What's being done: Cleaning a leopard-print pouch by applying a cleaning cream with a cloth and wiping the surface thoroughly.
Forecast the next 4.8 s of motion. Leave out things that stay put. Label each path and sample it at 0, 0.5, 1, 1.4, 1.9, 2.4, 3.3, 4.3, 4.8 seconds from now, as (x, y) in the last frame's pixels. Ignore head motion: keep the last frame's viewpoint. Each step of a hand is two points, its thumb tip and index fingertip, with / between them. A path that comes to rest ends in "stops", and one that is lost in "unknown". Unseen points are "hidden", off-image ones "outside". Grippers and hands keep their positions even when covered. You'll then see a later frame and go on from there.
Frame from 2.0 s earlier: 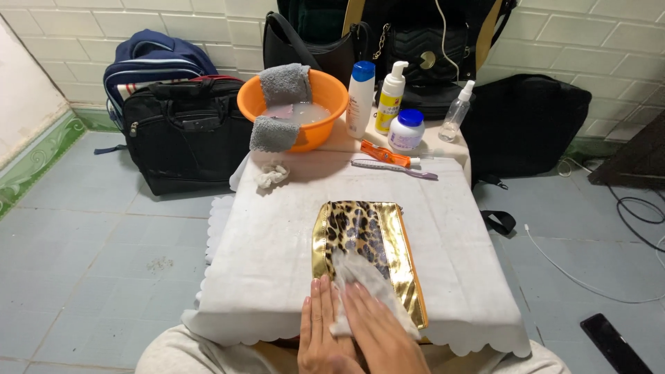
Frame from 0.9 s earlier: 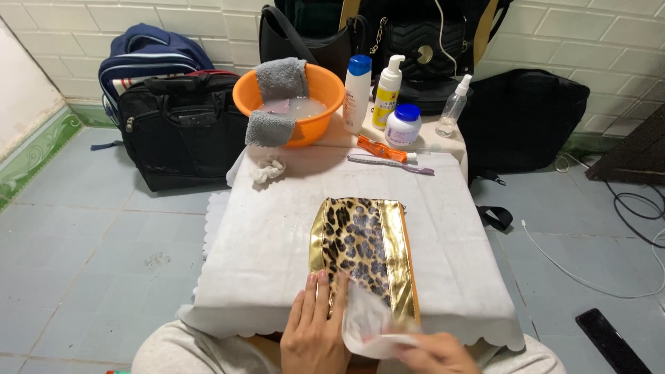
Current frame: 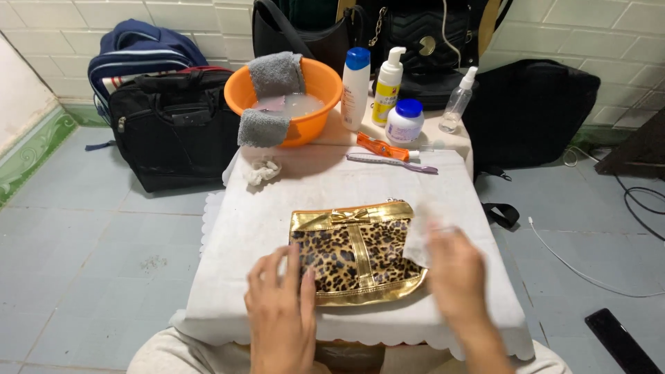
white cleaning wipe: (423, 237) (339, 254) (320, 256) (391, 245) (337, 271) (385, 228) (386, 249) (341, 265) (393, 222)
left hand: (312, 276)/(298, 247) (323, 295)/(304, 260) (319, 294)/(291, 257) (324, 294)/(315, 262) (321, 298)/(314, 261) (325, 295)/(316, 265) (324, 293)/(310, 265) (317, 307)/(294, 263) (326, 298)/(302, 263)
right hand: (432, 230)/(425, 252) (316, 288)/(326, 250) (294, 304)/(305, 267) (367, 268)/(399, 234) (307, 324)/(330, 269) (350, 242)/(394, 216) (338, 269)/(397, 250) (318, 303)/(318, 262) (339, 233)/(372, 199)

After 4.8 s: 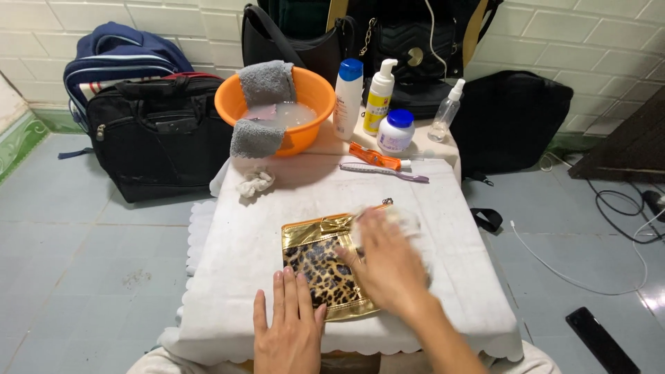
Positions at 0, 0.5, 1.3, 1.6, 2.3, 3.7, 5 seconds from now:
leopard-print pouch with gold trim: (355, 263) (356, 261) (363, 258) (363, 258) (360, 258) (353, 263) (368, 273)
white cleaning wipe: (390, 234) (348, 283) (358, 266) (321, 250) (322, 268) (399, 272) (396, 266)
left hand: (324, 312)/(299, 278) (326, 310)/(298, 280) (330, 257)/(306, 233) (307, 297)/(286, 268) (314, 313)/(302, 291) (307, 315)/(296, 296) (312, 313)/(301, 293)
right hand: (336, 246)/(367, 211) (353, 293)/(337, 303) (369, 218)/(381, 236) (304, 271)/(303, 231) (306, 321)/(304, 270) (349, 300)/(396, 258) (394, 287)/(389, 281)

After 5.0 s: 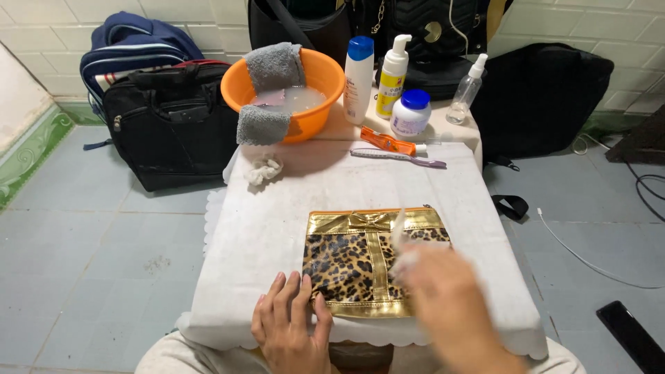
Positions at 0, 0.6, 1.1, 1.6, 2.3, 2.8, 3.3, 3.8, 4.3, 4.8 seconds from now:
white cleaning wipe: (407, 255) (323, 269) (385, 252) (400, 266) (397, 257) (343, 281) (474, 259) (403, 246) (383, 258) (384, 209)
left hand: (321, 302)/(309, 282) (319, 302)/(307, 292) (324, 303)/(309, 281) (321, 304)/(309, 279) (324, 304)/(322, 276) (324, 305)/(322, 282) (380, 251)/(365, 210) (365, 236)/(347, 211) (353, 250)/(346, 213) (344, 255)/(352, 221)
right hand: (405, 277)/(399, 271) (319, 308)/(304, 279) (365, 280)/(368, 249) (396, 296)/(388, 275) (389, 284)/(382, 260) (346, 312)/(338, 293) (492, 256)/(486, 221) (384, 278)/(376, 239) (372, 295)/(363, 259) (388, 223)/(377, 205)

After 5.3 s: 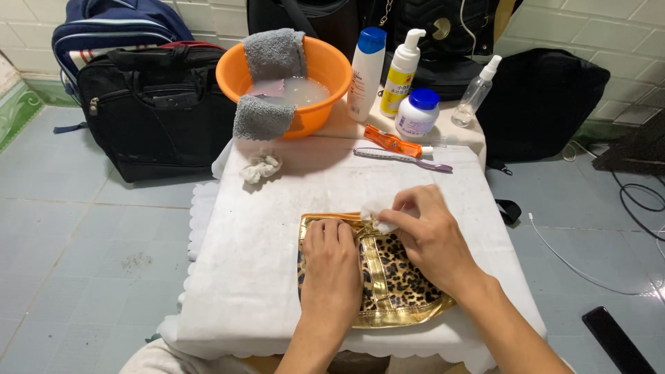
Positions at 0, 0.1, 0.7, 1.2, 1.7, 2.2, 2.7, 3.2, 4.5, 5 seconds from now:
white cleaning wipe: (381, 216) (384, 218) (392, 231) (341, 220) (341, 219) (342, 230) (339, 218) (308, 230) (387, 247) (428, 289)
left hand: (348, 256)/(351, 238) (353, 248)/(352, 237) (354, 243)/(342, 229) (344, 249)/(313, 217) (344, 248)/(306, 215) (346, 250)/(312, 217) (345, 249)/(310, 219) (309, 222)/(288, 213) (346, 243)/(322, 215) (348, 243)/(330, 215)
right hand: (401, 224)/(377, 215) (398, 234)/(381, 217) (376, 224)/(377, 228) (351, 238)/(340, 231) (357, 234)/(345, 218) (355, 233)/(345, 225) (334, 203)/(344, 216) (318, 269)/(302, 240) (368, 287)/(376, 254) (498, 269)/(419, 257)

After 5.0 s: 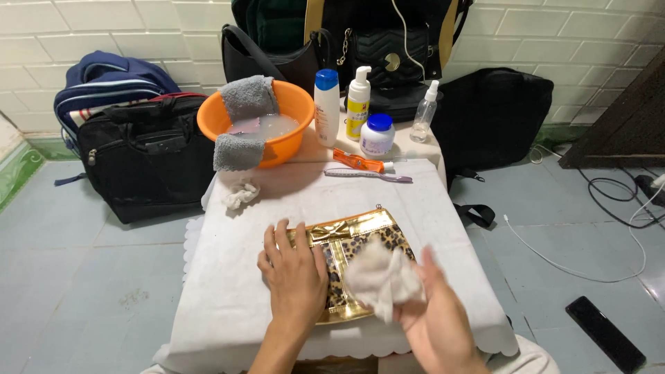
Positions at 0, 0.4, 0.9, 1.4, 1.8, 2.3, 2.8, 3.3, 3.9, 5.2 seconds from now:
white cleaning wipe: (382, 278) (380, 289) (356, 283) (364, 286) (386, 270) (378, 305) (345, 320) (405, 225) (386, 258) (386, 267)
left hand: (318, 250)/(301, 227) (370, 284)/(373, 297) (309, 259)/(323, 260) (328, 261)/(341, 248) (424, 322)/(411, 260) (373, 317)/(377, 300) (319, 298)/(351, 300) (332, 331)/(292, 285) (329, 334)/(297, 290) (333, 328)/(294, 292)
right hand: (433, 253)/(375, 254) (404, 272)/(371, 264) (418, 300)/(399, 263) (419, 276)/(400, 267) (421, 262)/(392, 243) (398, 281)/(379, 257) (340, 368)/(338, 310) (414, 233)/(399, 205) (374, 284)/(375, 252) (356, 297)/(383, 262)

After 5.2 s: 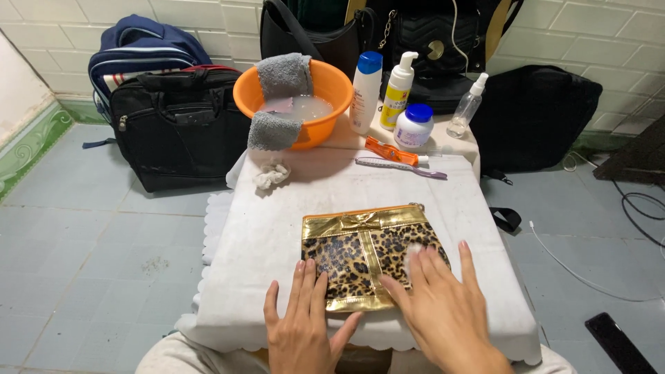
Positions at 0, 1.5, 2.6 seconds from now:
white cleaning wipe: (417, 260) (435, 253) (445, 198)
left hand: (359, 315)/(322, 276) (431, 252)/(429, 235) (354, 178)/(348, 168)
right hand: (387, 287)/(415, 254) (458, 246)/(442, 230) (449, 174)/(452, 166)

